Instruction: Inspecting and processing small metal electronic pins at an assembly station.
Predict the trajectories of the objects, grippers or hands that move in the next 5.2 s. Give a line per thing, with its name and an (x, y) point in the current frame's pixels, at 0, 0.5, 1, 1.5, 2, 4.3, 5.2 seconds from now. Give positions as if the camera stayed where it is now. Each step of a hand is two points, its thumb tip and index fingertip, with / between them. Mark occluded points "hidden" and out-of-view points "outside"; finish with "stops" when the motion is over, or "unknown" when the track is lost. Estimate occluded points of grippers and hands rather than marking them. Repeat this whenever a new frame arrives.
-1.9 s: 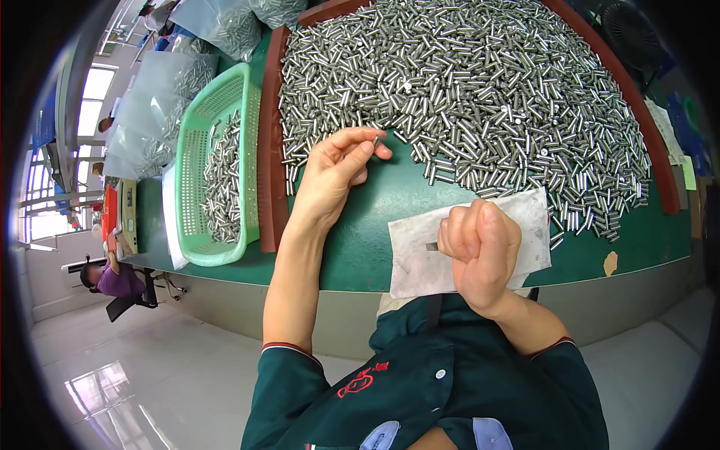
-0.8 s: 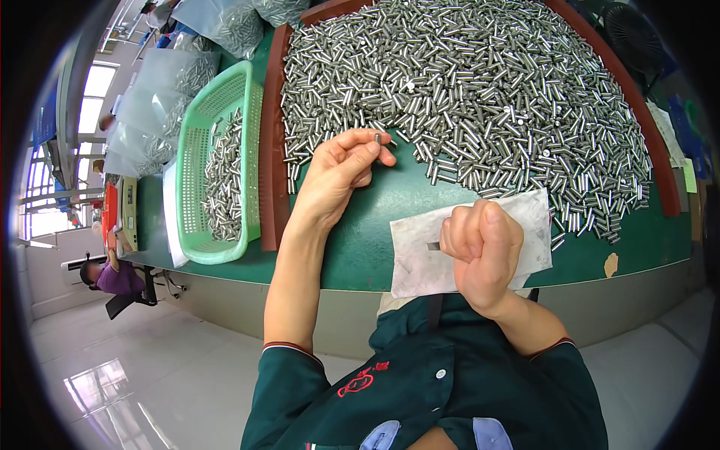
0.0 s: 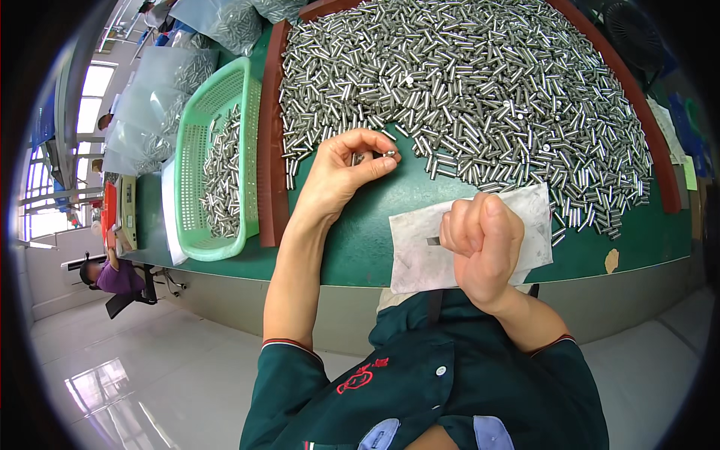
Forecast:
small metal pin: (394, 155) (417, 237) (419, 239) (419, 239) (419, 238) hidden hidden
small metal pin: hidden hidden hidden hidden hidden (384, 147) (416, 244)
left hand: (391, 164)/(387, 153) (406, 242)/(400, 234) (409, 245)/(405, 242) (409, 245)/(404, 242) (410, 243)/(405, 243) (378, 146)/(391, 140) (410, 252)/(401, 252)
right hand: (491, 199)/(475, 243) (497, 188)/(481, 235) (498, 183)/(484, 232) (497, 184)/(485, 233) (467, 202)/(459, 245) unknown

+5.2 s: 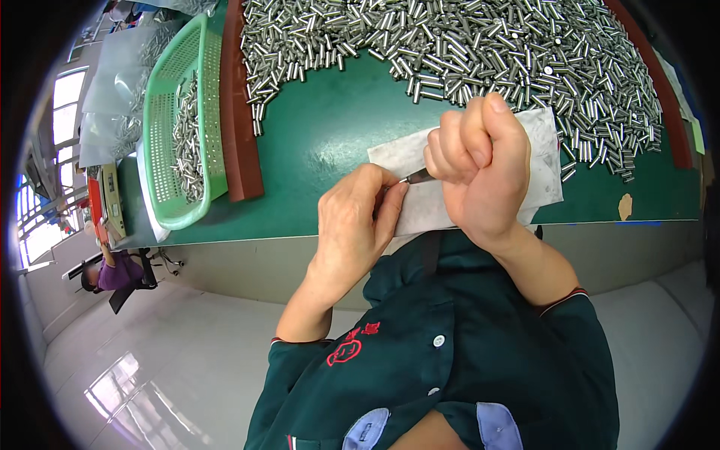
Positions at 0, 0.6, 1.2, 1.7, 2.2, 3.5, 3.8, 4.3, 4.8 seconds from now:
small metal pin: (403, 180) (402, 179) (404, 178) (358, 171) (332, 141) hidden hidden hidden hidden
small metal pin: hidden hidden hidden hidden hidden (333, 67) (333, 76) (397, 175) (400, 177)
left hand: (397, 190)/(386, 190) (395, 188)/(385, 192) (395, 186)/(386, 193) (353, 168)/(360, 171) (310, 109)/(336, 122) (323, 68)/(331, 67) (323, 73)/(337, 73) (387, 183)/(378, 184) (389, 185)/(380, 185)

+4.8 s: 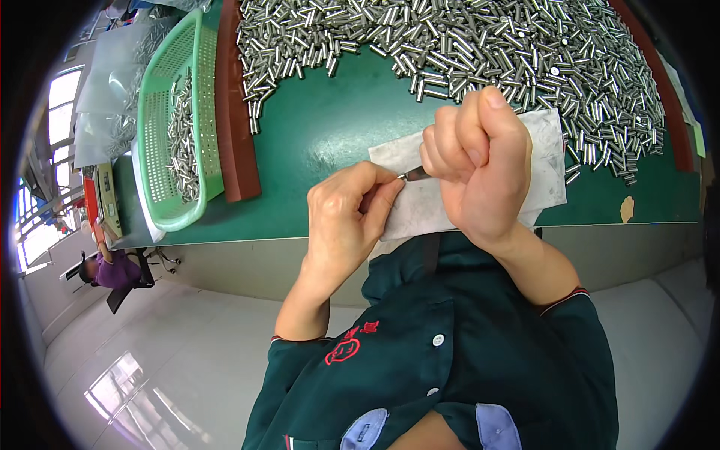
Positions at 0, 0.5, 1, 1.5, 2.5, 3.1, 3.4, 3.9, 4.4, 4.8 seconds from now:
small metal pin: hidden hidden (329, 61) (347, 62) (380, 133) (404, 178) (404, 177) (404, 177) (404, 172) (336, 141)
left hand: (390, 185)/(381, 185) (387, 182)/(377, 182) (298, 75)/(310, 87) (336, 73)/(329, 75) (372, 136)/(371, 137) (393, 186)/(384, 190) (393, 186)/(384, 190) (395, 186)/(386, 189) (392, 181)/(384, 185) (324, 137)/(348, 121)
right hand: (486, 95)/(478, 157) (470, 101)/(458, 164) (471, 104)/(464, 164) (466, 106)/(466, 165) (479, 95)/(471, 157) (496, 93)/(486, 156) unknown

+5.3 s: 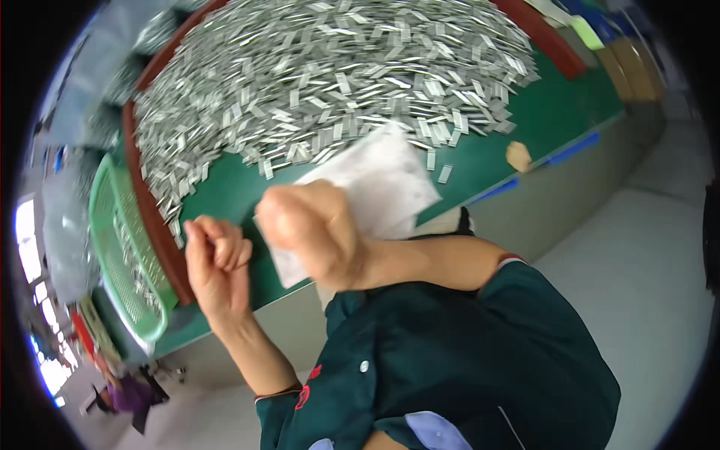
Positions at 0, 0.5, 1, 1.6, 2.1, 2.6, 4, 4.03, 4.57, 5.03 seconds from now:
dark metal scraper blade: (367, 222) (476, 204) (492, 192) (316, 230) (308, 234) (308, 231) (307, 227) (307, 226) (309, 226) hidden
small metal pin: (446, 173) (446, 173) (354, 187) (255, 210) (248, 214) (267, 217) hidden hidden hidden hidden
small metal pin: hidden hidden hidden hidden hidden hidden hidden hidden (283, 168) (270, 177)
left hand: (183, 225)/(210, 238) (404, 177)/(409, 162) (422, 186)/(427, 169) (254, 219)/(253, 208) (250, 216)/(261, 202) (280, 221)/(273, 213) (174, 220)/(168, 219) (196, 211)/(188, 209) (279, 176)/(273, 169) (265, 182)/(272, 169)
right hand: (272, 208)/(289, 236) (570, 247)/(527, 266) (582, 208)/(544, 237) (358, 183)/(374, 230) (333, 178)/(356, 226) (328, 168)/(351, 216) stops

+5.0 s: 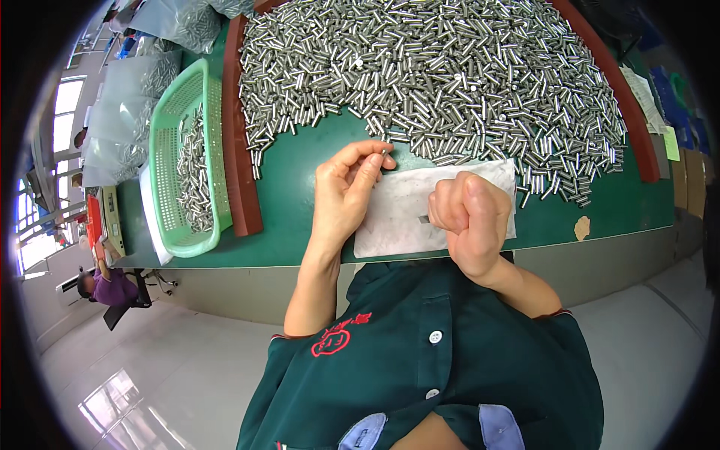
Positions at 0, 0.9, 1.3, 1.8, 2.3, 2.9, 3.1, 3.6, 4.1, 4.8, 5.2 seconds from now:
dark metal scraper blade: hidden hidden (424, 217) (425, 217) (426, 217) (426, 219) (428, 218) (431, 217) (436, 207) (428, 205) (430, 206)
small metal pin: hidden hidden hidden (353, 124) (374, 129) hidden hidden hidden hidden hidden hidden
small metal pin: hidden hidden hidden (386, 147) (386, 147) (386, 147) (397, 133) (407, 160) (419, 204) (418, 205) (411, 206)
left hand: (379, 157)/(387, 148) (376, 144)/(376, 140) (399, 147)/(399, 137) (333, 127)/(337, 120) (372, 135)/(373, 123) (359, 129)/(369, 123) (386, 141)/(383, 134) (398, 164)/(392, 159) (409, 210)/(403, 208) (408, 211)/(403, 212) (402, 205)/(396, 205)

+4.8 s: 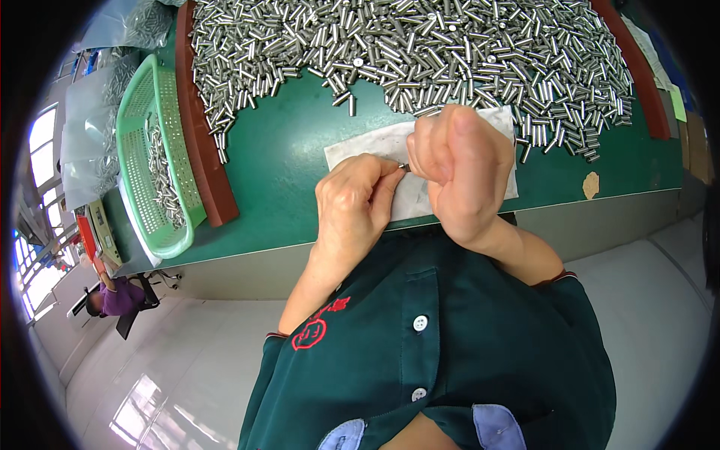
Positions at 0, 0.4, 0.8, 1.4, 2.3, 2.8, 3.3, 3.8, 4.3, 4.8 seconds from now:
small metal pin: (402, 166) (393, 168) (355, 155) (337, 152) hidden hidden hidden hidden hidden hidden
small metal pin: (352, 107) (352, 107) (352, 107) (352, 107) (335, 117) (340, 117) hidden hidden hidden hidden
small metal pin: (341, 99) (341, 99) (341, 99) (341, 99) (341, 99) (341, 99) (341, 99) (341, 98) (335, 111) (334, 112)
left hand: (391, 174)/(385, 176) (383, 169)/(375, 169) (344, 150)/(356, 142) (320, 137)/(344, 138) (331, 122)/(336, 117) (329, 118)/(346, 104) (298, 111)/(312, 122) (326, 105)/(323, 109) (327, 112)/(335, 105) (323, 108)/(338, 102)
right hand: (460, 112)/(450, 170) (468, 116)/(454, 169) (477, 105)/(460, 159) (472, 107)/(465, 161) stops

